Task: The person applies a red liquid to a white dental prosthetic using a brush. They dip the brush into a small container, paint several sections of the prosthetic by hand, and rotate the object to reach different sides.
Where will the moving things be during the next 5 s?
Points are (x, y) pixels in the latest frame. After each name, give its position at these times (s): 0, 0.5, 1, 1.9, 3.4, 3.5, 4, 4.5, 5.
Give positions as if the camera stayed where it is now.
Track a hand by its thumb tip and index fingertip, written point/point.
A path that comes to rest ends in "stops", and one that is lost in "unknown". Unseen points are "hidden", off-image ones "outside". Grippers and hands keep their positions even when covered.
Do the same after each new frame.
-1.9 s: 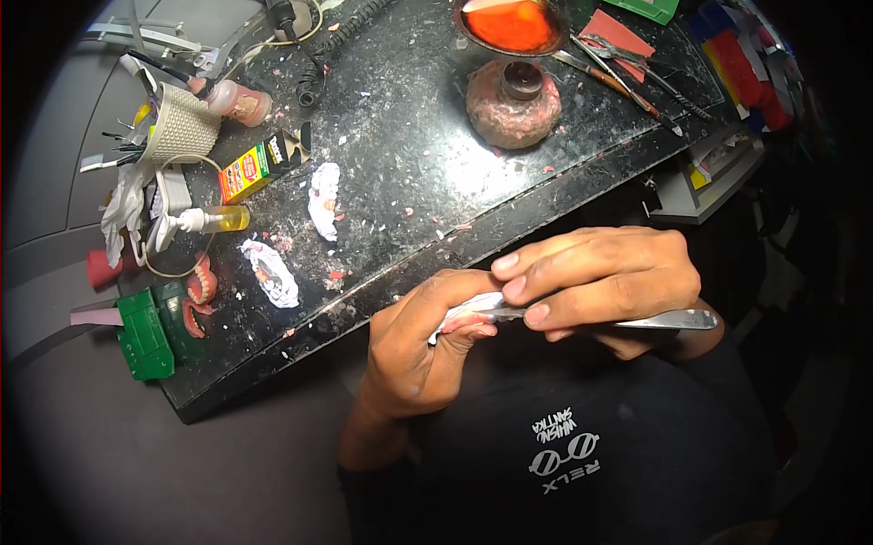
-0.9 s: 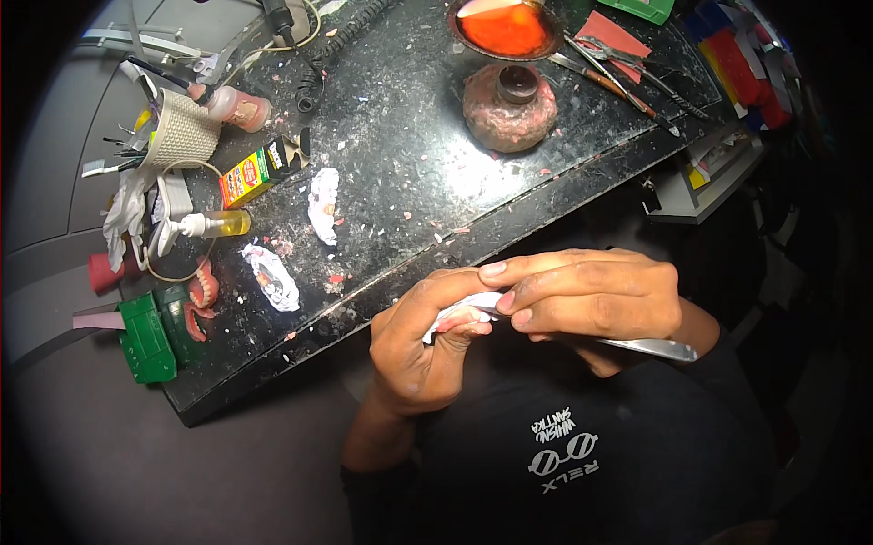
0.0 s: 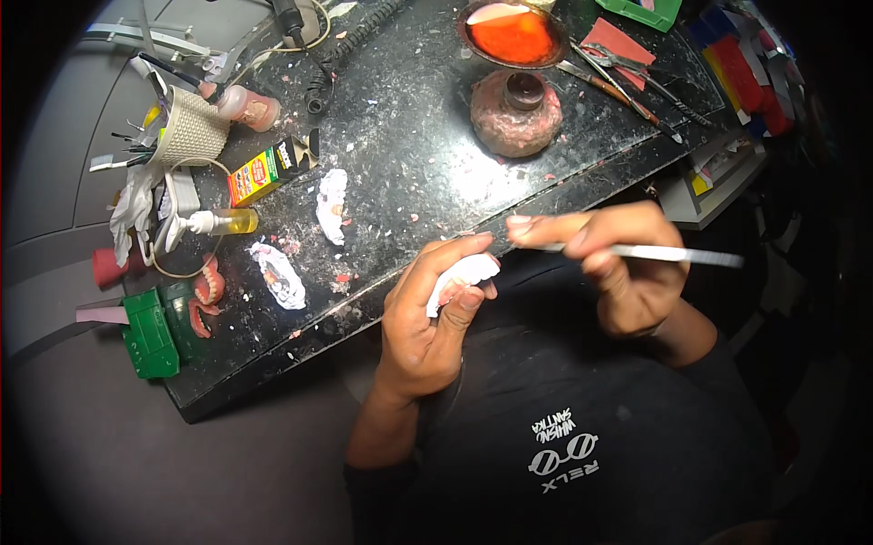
white dental cast with pink wax: (461, 279) (460, 268) (465, 265) (467, 274) (440, 259) (441, 260) (456, 268) (456, 271) (454, 276)
flat steel scalpel: (625, 252) (580, 334) (587, 288) (590, 304) (561, 97) stops
thin metal carving tool: (610, 80) (610, 80) (610, 80) (610, 80) (610, 80) (616, 75) (620, 79) (710, 155) (603, 302)
left hand: (482, 281)/(481, 239) (480, 273)/(462, 220) (462, 281)/(451, 198) (465, 294)/(460, 217) (435, 274)/(419, 203) (440, 271)/(416, 201) (485, 288)/(428, 208) (487, 287)/(422, 220) (490, 291)/(422, 234)
right hand: (580, 259)/(565, 240) (516, 309)/(487, 290) (525, 277)/(494, 243) (525, 309)/(505, 290) (601, 117)/(611, 137) (627, 99)/(638, 97) (641, 89)/(644, 86) (644, 156)/(642, 146) (515, 292)/(510, 271)

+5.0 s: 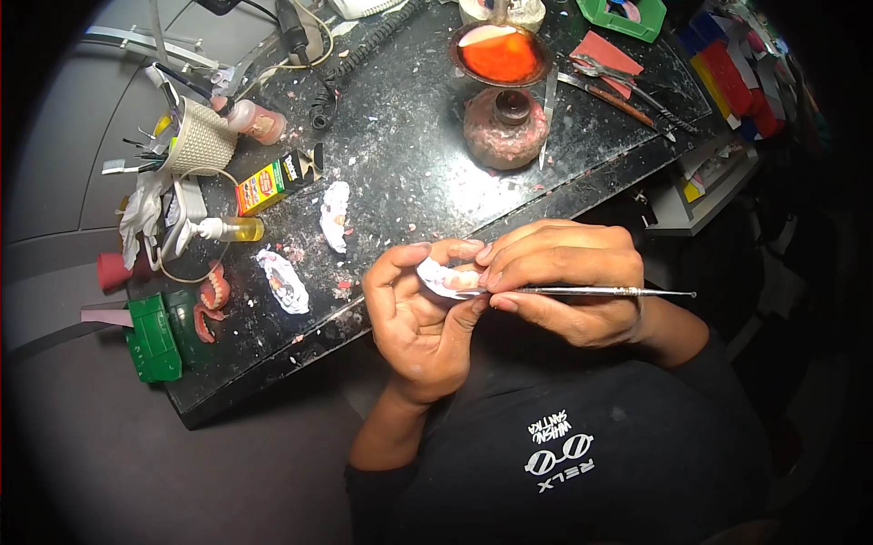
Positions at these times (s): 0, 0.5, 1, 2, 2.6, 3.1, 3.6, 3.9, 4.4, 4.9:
white dental cast with pink wax: (449, 279) (445, 279) (454, 281) (440, 268) (483, 279) (475, 297) (466, 289) (461, 290) (444, 291) (439, 284)
thin metal carving tool: (580, 292) (575, 283) (587, 271) (656, 184) (647, 271) (613, 304) (619, 252) (617, 263) (643, 218) (596, 151)
left hand: (482, 293)/(419, 240) (480, 289)/(416, 238) (493, 293)/(427, 235) (471, 279)/(417, 209) (504, 309)/(469, 219) (506, 328)/(464, 225) (504, 317)/(462, 231) (505, 310)/(451, 237) (493, 296)/(418, 249) (483, 283)/(411, 249)
right hand: (506, 293)/(500, 273) (505, 286)/(497, 272) (509, 285)/(501, 271) (571, 226)/(545, 220) (538, 276)/(533, 256) (517, 305)/(507, 287) (545, 288)/(537, 273) (559, 279)/(545, 260) (589, 217)/(568, 215) (577, 165)/(602, 197)

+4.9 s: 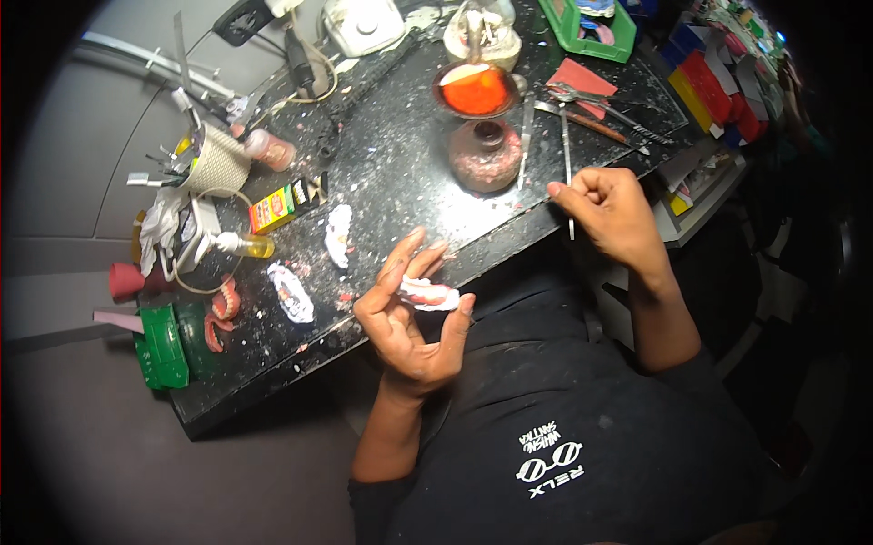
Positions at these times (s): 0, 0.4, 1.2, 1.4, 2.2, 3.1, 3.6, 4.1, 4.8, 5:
white dental cast with pink wax: (428, 294) (421, 285) (425, 246) stops
thin metal carving tool: (567, 170) (541, 163) stops
wooden-handled wax knife: (595, 127) (587, 124) (675, 107) (687, 92) (592, 86) (590, 109) (590, 114) (547, 243) (541, 247) (568, 205)
left hand: (469, 295)/(402, 262) (458, 294)/(401, 237) (457, 277)/(420, 195) (452, 280)/(421, 196) (440, 271)/(419, 203) (440, 268)/(417, 203) (437, 271)/(418, 203) (453, 276)/(417, 206) (452, 275)/(413, 205) (450, 275)/(410, 203)
right hand: (553, 185)/(578, 213) (601, 127)/(607, 117) (682, 103)/(657, 76) (695, 105)/(666, 73) (619, 88)/(613, 65) (612, 106)/(607, 90) (614, 113)/(609, 94) (541, 250)/(546, 220) (529, 255)/(533, 228) (575, 207)/(584, 177)

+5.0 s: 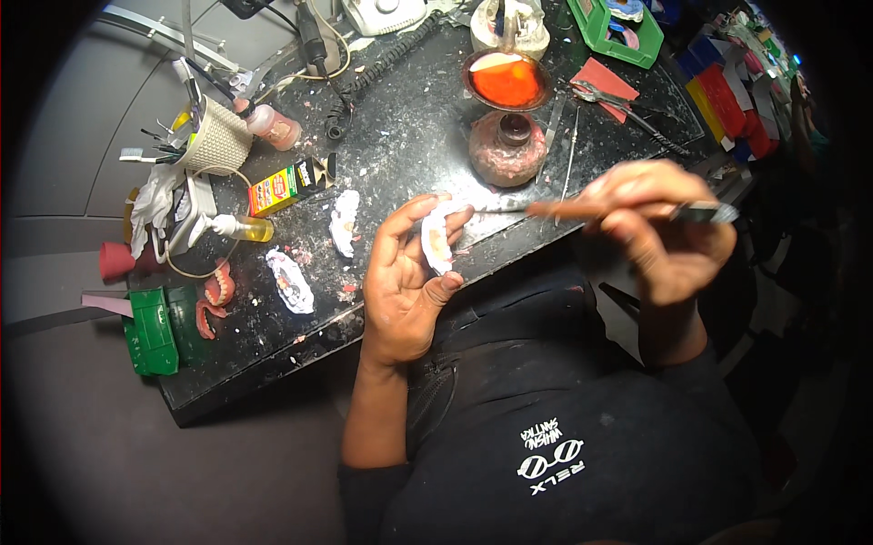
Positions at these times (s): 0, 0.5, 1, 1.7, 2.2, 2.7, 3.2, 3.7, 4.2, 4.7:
white dental cast with pink wax: (436, 238) (439, 240) (441, 241) (439, 242) (436, 243) (432, 246) (428, 250) (440, 338) (450, 366) (450, 369)
wooden-handled wax knife: (600, 211) (641, 109) (571, 228) (570, 238) (567, 246) (563, 250) (647, 158) (633, 126) stops
right hand: (607, 214)/(620, 185) (654, 113)/(657, 92) (564, 238)/(575, 209) (563, 248)/(575, 220) (558, 257)/(570, 227) (555, 260)/(570, 233) (673, 161)/(672, 143) (651, 126)/(649, 118) stops

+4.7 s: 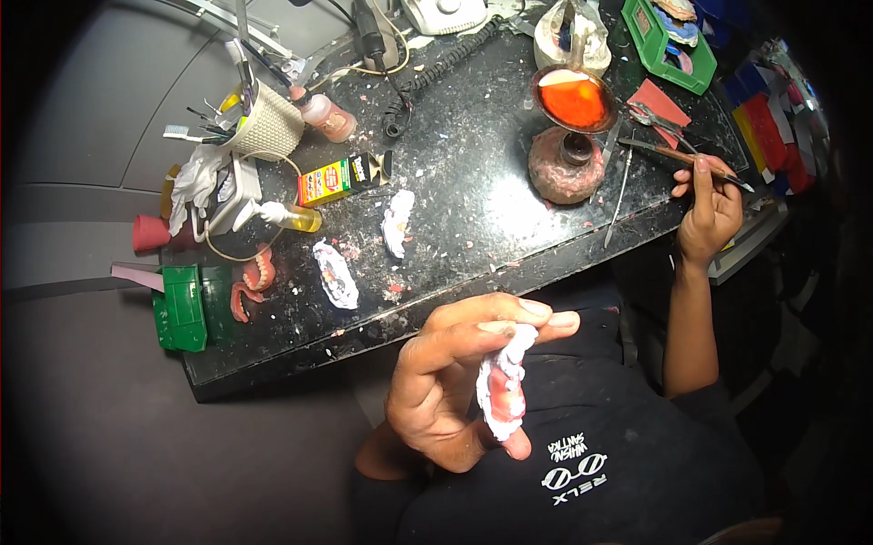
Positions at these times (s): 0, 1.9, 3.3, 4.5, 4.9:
white dental cast with pink wax: (503, 384) (506, 383) (473, 269) (476, 286) (468, 283)
wooden-handled wax knife: (682, 157) (682, 158) (648, 176) (704, 171) (700, 173)
left hand: (532, 459)/(500, 319) (534, 451)/(502, 320) (474, 311)/(467, 209) (448, 276)/(467, 236) (446, 270)/(456, 232)
right hand: (701, 158)/(700, 150) (698, 158)/(699, 148) (660, 161)/(664, 160) (716, 169)/(728, 138) (721, 175)/(728, 154)

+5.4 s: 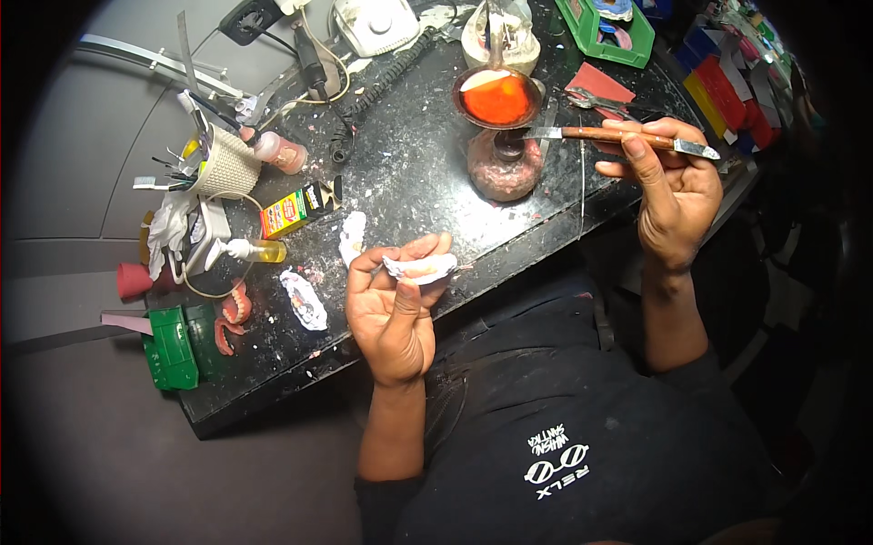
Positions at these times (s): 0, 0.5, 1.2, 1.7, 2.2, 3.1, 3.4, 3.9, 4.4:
white dental cast with pink wax: (420, 268) (440, 261) (438, 263) (443, 262) stops
wooden-handled wax knife: (617, 136) (595, 180) (549, 259) (550, 256) (619, 137) (546, 242) (541, 246) (553, 252) (596, 176)
left hand: (407, 275)/(391, 246) (413, 267)/(407, 249) (421, 270)/(410, 258) (428, 273)/(416, 258) (419, 267)/(414, 247) (414, 264)/(415, 248) (410, 262)/(419, 249) (410, 260)/(423, 247) (412, 260)/(423, 243)

